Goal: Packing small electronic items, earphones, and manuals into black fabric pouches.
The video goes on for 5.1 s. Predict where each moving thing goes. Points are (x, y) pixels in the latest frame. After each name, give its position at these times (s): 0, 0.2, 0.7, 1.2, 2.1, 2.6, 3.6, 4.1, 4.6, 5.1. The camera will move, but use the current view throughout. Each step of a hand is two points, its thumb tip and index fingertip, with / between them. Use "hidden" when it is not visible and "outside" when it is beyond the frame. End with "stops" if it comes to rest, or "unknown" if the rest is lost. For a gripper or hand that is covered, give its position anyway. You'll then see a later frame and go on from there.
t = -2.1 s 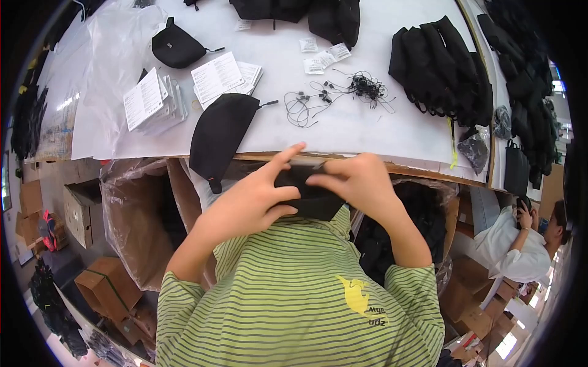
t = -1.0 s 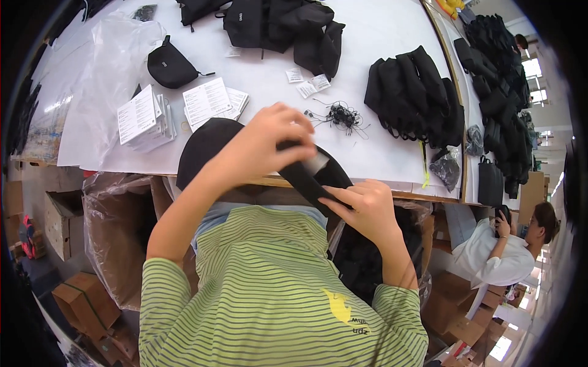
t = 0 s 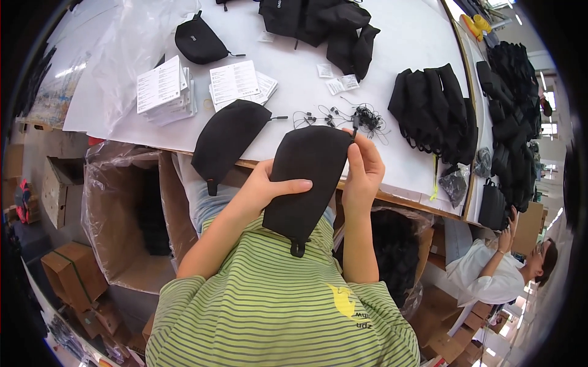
black zippered fabric pouch: (306, 182) (301, 175) (257, 142) (293, 142) (471, 111) stops
black zippered fabric pouch: (228, 139) (228, 139) (228, 139) (228, 139) (243, 135) (261, 133) (279, 126) stops
folded black and white printed tag: (233, 81) (233, 81) (233, 81) (233, 81) (233, 81) (233, 81) (245, 56) (291, 155) (292, 179) (284, 217)
thin black tag string: hidden hidden hidden hidden hidden (352, 109) (420, 79) (315, 157) (316, 169) (293, 200)
left hand: (308, 186)/(307, 171) (303, 171)/(303, 164) (251, 127)/(264, 129) (267, 141)/(257, 121) (228, 137)/(210, 114) (241, 129)/(235, 115) (248, 67)/(236, 52) (302, 164)/(288, 138) (295, 177)/(293, 171) (288, 197)/(290, 196)
right hand: (353, 142)/(342, 134) (339, 148)/(344, 146) (299, 195)/(304, 182) (321, 176)/(328, 157) (459, 123)/(468, 119) (347, 100)/(351, 97) (428, 80)/(427, 83) (315, 156)/(320, 151) (315, 171)/(321, 165) (299, 200)/(302, 196)

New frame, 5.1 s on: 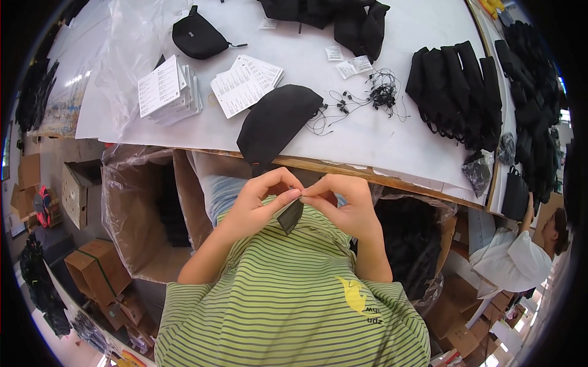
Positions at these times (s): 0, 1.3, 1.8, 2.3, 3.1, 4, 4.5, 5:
black zippered fabric pouch: (276, 122) (276, 129) (280, 134) (280, 134) (328, 126) (308, 134) (321, 201) (327, 200)
folded black and white printed tag: (290, 216) hidden (298, 174) (303, 175) (396, 167) (428, 199) (406, 139) (333, 167)
thin black tag string: (301, 196) (281, 180) (303, 193) (299, 196) (390, 172) (397, 160) (381, 180) hidden
left hand: (296, 193)/(299, 192) (265, 187)/(265, 180) (292, 202)/(292, 198) (297, 199)/(286, 193) (308, 129)/(314, 125) (294, 138)/(291, 127) (300, 212)/(299, 202) (309, 194)/(314, 184)
right hand: (307, 196)/(311, 192) (288, 196)/(291, 190) (314, 189)/(315, 187) (304, 198)/(306, 195) (401, 183)/(401, 184) (432, 207)/(422, 178) (409, 143)/(398, 146) (338, 180)/(348, 175)

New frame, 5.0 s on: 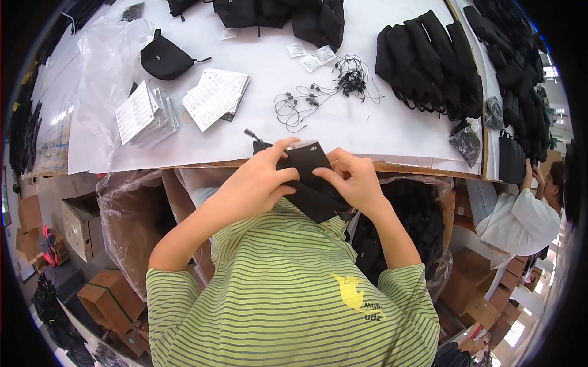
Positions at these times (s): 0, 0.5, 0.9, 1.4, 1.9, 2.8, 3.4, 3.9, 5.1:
black zippered fabric pouch: (308, 195) (304, 201) (291, 196) (297, 210) (277, 179) (293, 180) (250, 148) (247, 145) (229, 142)
small white desiccant packet: (296, 50) (296, 50) (296, 52) (311, 195) hidden hidden hidden hidden hidden
left hand: (290, 192)/(293, 180) (290, 202)/(297, 191) (303, 63)/(304, 53) (299, 189)/(298, 182) (237, 178)/(214, 152) (297, 181)/(297, 159) (249, 141)/(252, 132) (244, 140)/(243, 127) (215, 138)/(229, 128)
right hand: (318, 173)/(327, 166) (332, 184)/(330, 166) (324, 215)/(317, 202) (324, 230)/(315, 223) (327, 214)/(315, 202) (327, 148)/(335, 140) (299, 203)/(302, 193) (295, 190)/(298, 184) (292, 209)/(296, 197)

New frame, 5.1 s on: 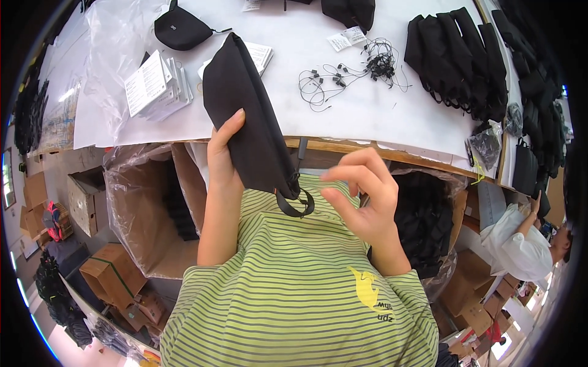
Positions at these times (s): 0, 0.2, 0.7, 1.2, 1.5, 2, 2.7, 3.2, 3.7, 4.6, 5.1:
black zippered fabric pouch: (248, 117) (255, 121) (259, 108) (314, 127) (322, 122) (509, 41) (495, 44) stops
folded black and white printed tag: hidden hidden hidden (229, 70) (229, 70) (229, 70) (221, 69) (245, 97) (288, 124) (279, 126) (294, 130)
thin black tag string: hidden hidden hidden hidden hidden hidden (395, 73) (462, 28) (289, 100) (298, 107) (316, 101)
left hand: (233, 112)/(248, 103) (247, 118)/(255, 105) (236, 105)/(253, 96) (266, 128)/(245, 100) (282, 124)/(274, 115) (213, 98)/(192, 83) (221, 85)/(199, 74) (228, 91)/(235, 79) (280, 122)/(285, 113) (278, 132)/(276, 113) (297, 155)/(289, 120)
right hand: (315, 195)/(321, 182) (311, 188)/(311, 176) (331, 165)/(330, 143) (340, 149)/(341, 135) (357, 141)/(357, 127) (509, 54)/(513, 54) (400, 72)/(403, 72) (460, 37)/(458, 36) (287, 103)/(290, 102) (290, 115)/(294, 106) (309, 111)/(308, 107)

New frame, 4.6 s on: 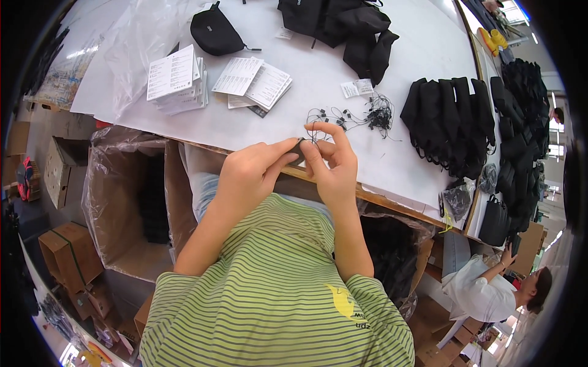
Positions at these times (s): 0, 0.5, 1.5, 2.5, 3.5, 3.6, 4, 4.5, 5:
black zippered pouch with white logo: hidden hidden hidden hidden hidden hidden (372, 19) (361, 10) (374, 22)
folded black and white printed tag: (298, 152) (310, 159) (292, 175) (298, 172) (314, 180) (310, 193) (338, 139) (349, 173) (354, 185)
thin black tag string: (311, 139) (328, 139) (311, 157) (301, 157) (309, 160) (315, 158) (318, 153) (352, 172) (360, 176)
left hand: (288, 157)/(292, 140) (303, 181)/(303, 149) (289, 162)/(294, 157) (288, 157)/(287, 155) (289, 156)/(290, 159) (287, 154)/(289, 155) (312, 141)/(311, 138) (327, 44)/(350, 19) (354, 6)/(350, 11)
right hand: (302, 145)/(307, 138) (321, 146)/(319, 142) (303, 164)/(305, 161) (305, 164)/(306, 140) (331, 157)/(332, 158) (334, 158)/(333, 158) (318, 159)/(319, 153) (350, 177)/(349, 176) (359, 182)/(356, 180)

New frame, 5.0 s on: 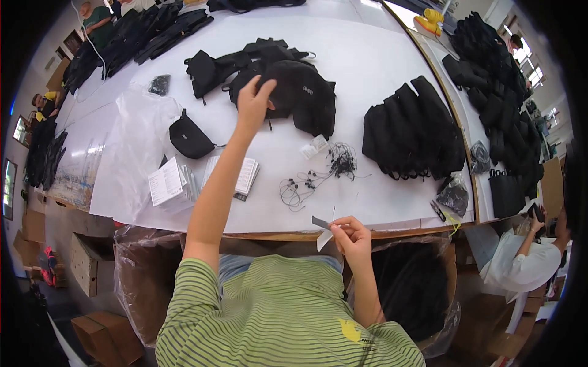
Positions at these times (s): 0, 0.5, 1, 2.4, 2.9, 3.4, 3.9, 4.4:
black zippered pouch with white logo: (296, 87) (290, 180) (293, 188) (279, 195) (279, 195) (279, 195) (281, 197) (294, 188)
folded black and white printed tag: (322, 230) (319, 238) hidden (292, 247) (298, 248) (298, 249) (297, 258) (311, 259)
thin black tag string: (333, 220) (328, 225) (301, 226) (290, 231) (295, 233) (295, 234) (295, 250) hidden
left hand: (277, 82)/(277, 86) (277, 207)/(271, 196) (294, 230)/(291, 225) (283, 230)/(285, 232) (290, 236)/(290, 237) (291, 239)/(289, 239) (295, 255)/(287, 247) (299, 250)/(296, 243)
right hand: (332, 225)/(330, 225) (329, 233)/(329, 234) (308, 230)/(309, 226) (292, 237)/(292, 234) (300, 234)/(298, 231) (299, 236)/(298, 234) (298, 251)/(301, 250) (298, 214)/(305, 206)

